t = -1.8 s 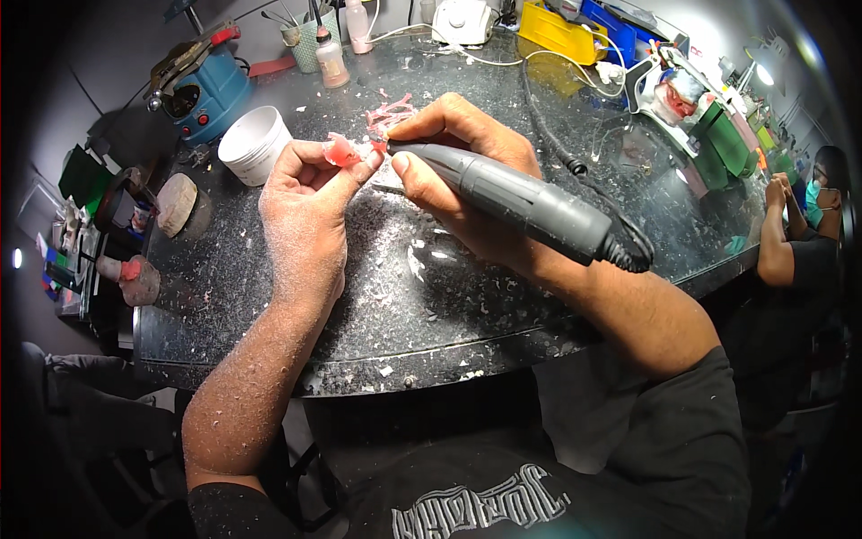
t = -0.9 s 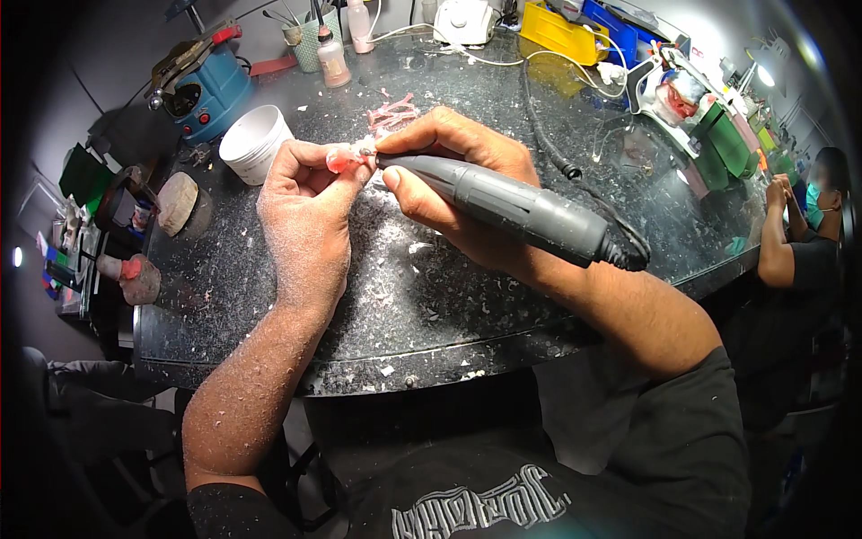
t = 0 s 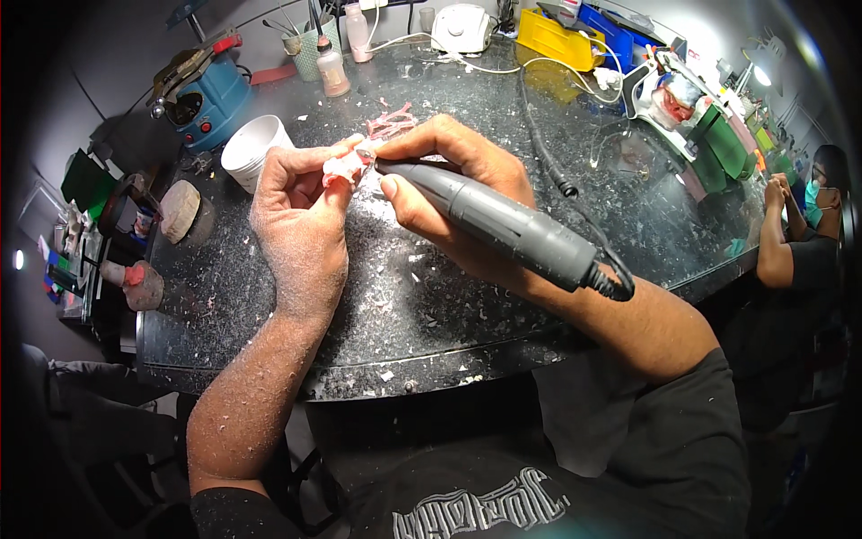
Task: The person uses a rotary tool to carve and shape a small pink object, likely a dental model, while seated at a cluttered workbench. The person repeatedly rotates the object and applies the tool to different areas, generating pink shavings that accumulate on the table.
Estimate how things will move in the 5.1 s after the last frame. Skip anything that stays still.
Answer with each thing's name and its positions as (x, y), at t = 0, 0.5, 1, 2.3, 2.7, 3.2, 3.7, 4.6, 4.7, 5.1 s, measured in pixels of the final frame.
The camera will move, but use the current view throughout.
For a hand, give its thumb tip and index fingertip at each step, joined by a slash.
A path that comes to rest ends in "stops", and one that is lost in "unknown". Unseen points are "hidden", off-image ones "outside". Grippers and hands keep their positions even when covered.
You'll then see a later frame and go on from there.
pink partial denture: (350, 164) (345, 165) (346, 162) (339, 170) (348, 155) (383, 142) (362, 150) (366, 142) stops
gray rotary tool handpiece: (493, 220) (493, 222) (494, 225) (486, 236) (507, 206) (502, 180) (500, 215) (494, 209) stops
left hand: (350, 165)/(332, 158) (354, 169)/(330, 163) (359, 168)/(333, 168) (356, 173)/(329, 167) (365, 165)/(337, 159) (383, 169)/(369, 132) (359, 160)/(346, 147) stops
right hand: (384, 197)/(390, 160) (383, 198)/(378, 161) (384, 200)/(381, 158) (379, 211)/(377, 167) (387, 175)/(404, 116) (418, 145)/(417, 89) (405, 180)/(390, 138) (392, 194)/(399, 153) (391, 196)/(397, 157) (393, 201)/(388, 157)

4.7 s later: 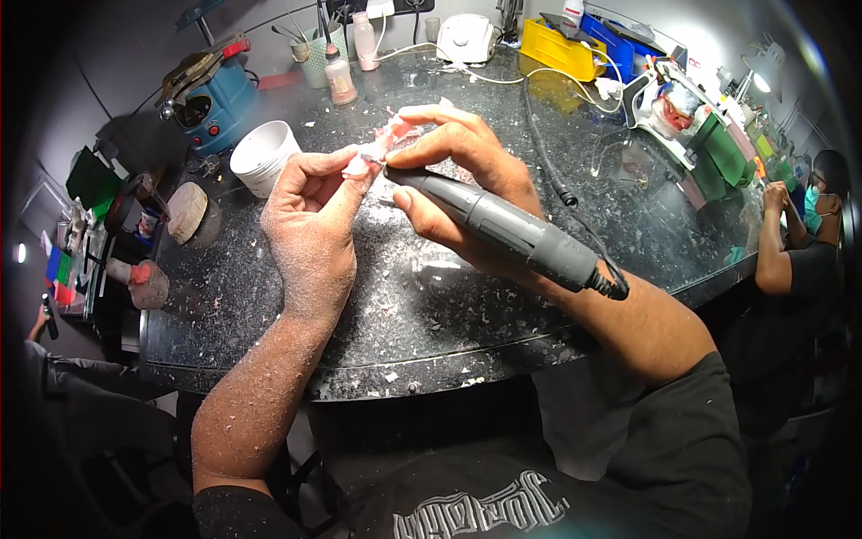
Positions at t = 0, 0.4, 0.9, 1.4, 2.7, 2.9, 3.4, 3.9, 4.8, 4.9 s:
pink partial denture: (374, 151) (375, 150) (376, 150) (378, 150) (377, 149) (375, 151) (374, 158) (393, 145) stops
gray rotary tool handpiece: (494, 220) (495, 220) (490, 229) (495, 230) (495, 235) (492, 235) (521, 160) (527, 155) (522, 157) (519, 158)
left hand: (364, 169)/(353, 154) (363, 170)/(352, 152) (362, 170)/(352, 158) (367, 169)/(355, 156) (366, 170)/(356, 152) (365, 171)/(353, 158) (359, 167)/(351, 138) (348, 156)/(369, 152) (385, 169)/(382, 152) (384, 172)/(381, 152)
right hand: (399, 202)/(405, 165) (401, 207)/(396, 165) (393, 217)/(390, 176) (397, 206)/(396, 166) (409, 212)/(403, 174) (405, 217)/(400, 181) (419, 151)/(418, 112) (430, 131)/(436, 99) (431, 138)/(430, 103) (432, 136)/(430, 107)

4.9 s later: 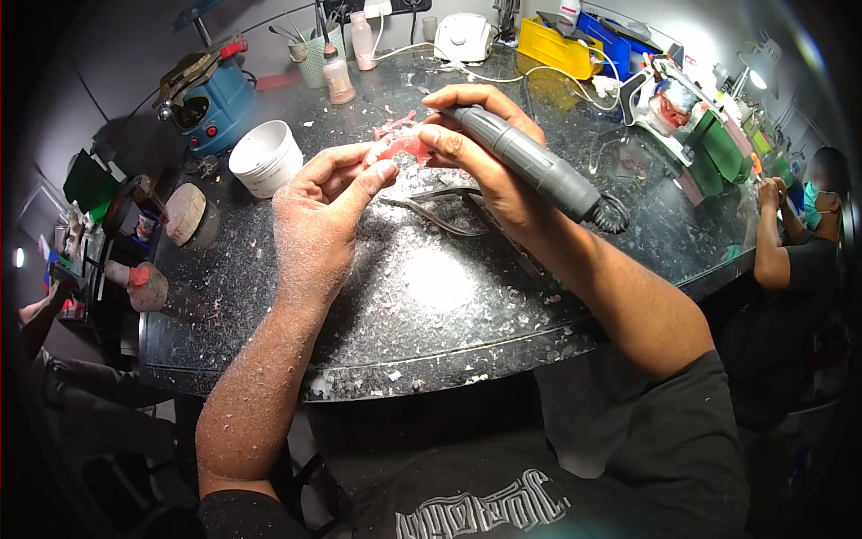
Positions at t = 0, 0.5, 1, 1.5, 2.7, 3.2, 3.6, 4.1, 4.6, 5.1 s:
pink partial denture: (399, 147) (412, 149) (409, 149) (395, 155) (381, 162) (387, 163) (363, 128) (378, 128) stops
gray rotary tool handpiece: (520, 155) (534, 146) (528, 140) (527, 147) (489, 49) (487, 50) (517, 35) (499, 210) (497, 212) (492, 217)
left hand: (385, 170)/(381, 150) (379, 161)/(398, 164) (373, 159)/(401, 165) (377, 158)/(385, 148) (364, 157)/(369, 149) (356, 154)/(360, 152) (362, 155)/(344, 142) (377, 174)/(360, 162) (381, 175)/(362, 163) (378, 177)/(368, 165)
right hand: (434, 134)/(431, 104) (440, 118)/(435, 97) (439, 126)/(435, 98) (435, 127)/(433, 93) (477, 45)/(466, 25) (468, 42)/(464, 25) (454, 25)/(451, 17) (415, 190)/(414, 149) (414, 192)/(409, 150) (409, 202)/(405, 155)

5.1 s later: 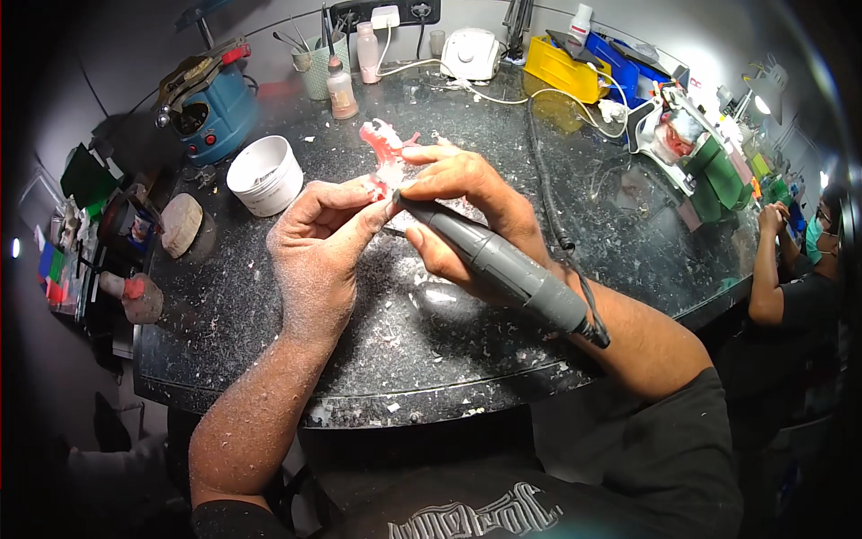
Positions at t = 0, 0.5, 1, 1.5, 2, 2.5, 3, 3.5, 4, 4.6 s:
gray rotary tool handpiece: (496, 259) (503, 254) (516, 249) (515, 246) (513, 247) (511, 248) (511, 251) (505, 255) stops
left hand: (380, 210)/(370, 196) (382, 206)/(375, 192) (378, 205)/(372, 192) (374, 204)/(370, 189) (360, 197)/(354, 182) (344, 189)/(351, 175) stops
right hand: (412, 238)/(411, 192) (421, 228)/(422, 187) (430, 223)/(424, 185) (434, 219)/(430, 178) (435, 218)/(431, 181) (427, 230)/(421, 192) (429, 234)/(420, 198) (425, 238)/(417, 200) unknown

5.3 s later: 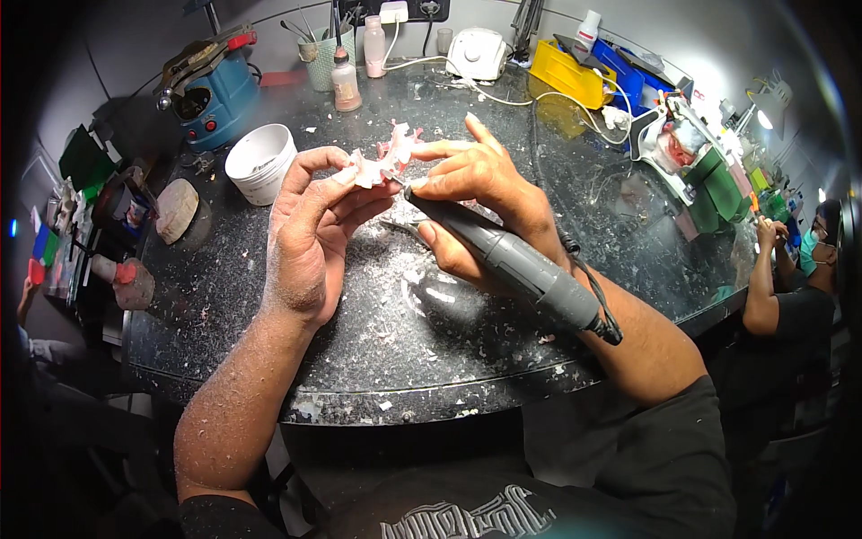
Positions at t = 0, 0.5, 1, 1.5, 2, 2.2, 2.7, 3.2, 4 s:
gray rotary tool handpiece: (506, 255) (506, 253) (505, 253) (505, 255) (508, 250) (509, 251) (508, 265) (502, 274) (496, 275)
left hand: (343, 173)/(347, 156) (353, 179)/(353, 158) (349, 179)/(349, 158) (357, 182)/(352, 162) (372, 197)/(359, 177) (384, 204)/(368, 186) (381, 202)/(367, 185) (379, 205)/(367, 186) (385, 199)/(372, 188)
right hand: (427, 231)/(423, 193) (432, 216)/(427, 182) (425, 228)/(424, 188) (431, 220)/(425, 185) (428, 224)/(423, 186) (430, 230)/(423, 191) (426, 237)/(422, 198) (426, 244)/(420, 211) (423, 247)/(418, 202)

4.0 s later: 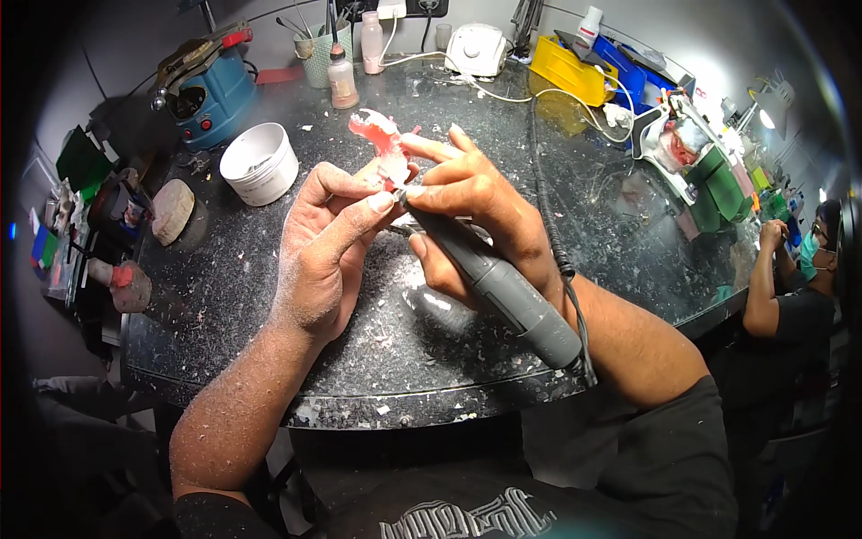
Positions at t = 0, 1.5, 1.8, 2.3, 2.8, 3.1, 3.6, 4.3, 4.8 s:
pink partial denture: (385, 151) (381, 171) (394, 165) (384, 165) (392, 165) (410, 169) (391, 186) (377, 169) (380, 169)
gray rotary tool handpiece: (494, 279) (512, 249) (520, 234) (525, 219) (525, 211) (523, 235) (544, 201) (532, 231) (534, 233)
left hand: (381, 201)/(367, 189) (403, 219)/(369, 187) (375, 186)/(383, 165) (381, 187)/(386, 168) (369, 186)/(385, 158) (402, 208)/(399, 171) (382, 191)/(383, 165) (382, 198)/(364, 153) (383, 199)/(365, 155)
right hand: (420, 250)/(414, 204) (424, 210)/(431, 162) (438, 188)/(438, 151) (430, 188)/(433, 151) (433, 179)/(445, 140) (426, 197)/(436, 146) (452, 164)/(457, 121) (430, 209)/(420, 176) (429, 210)/(419, 176)

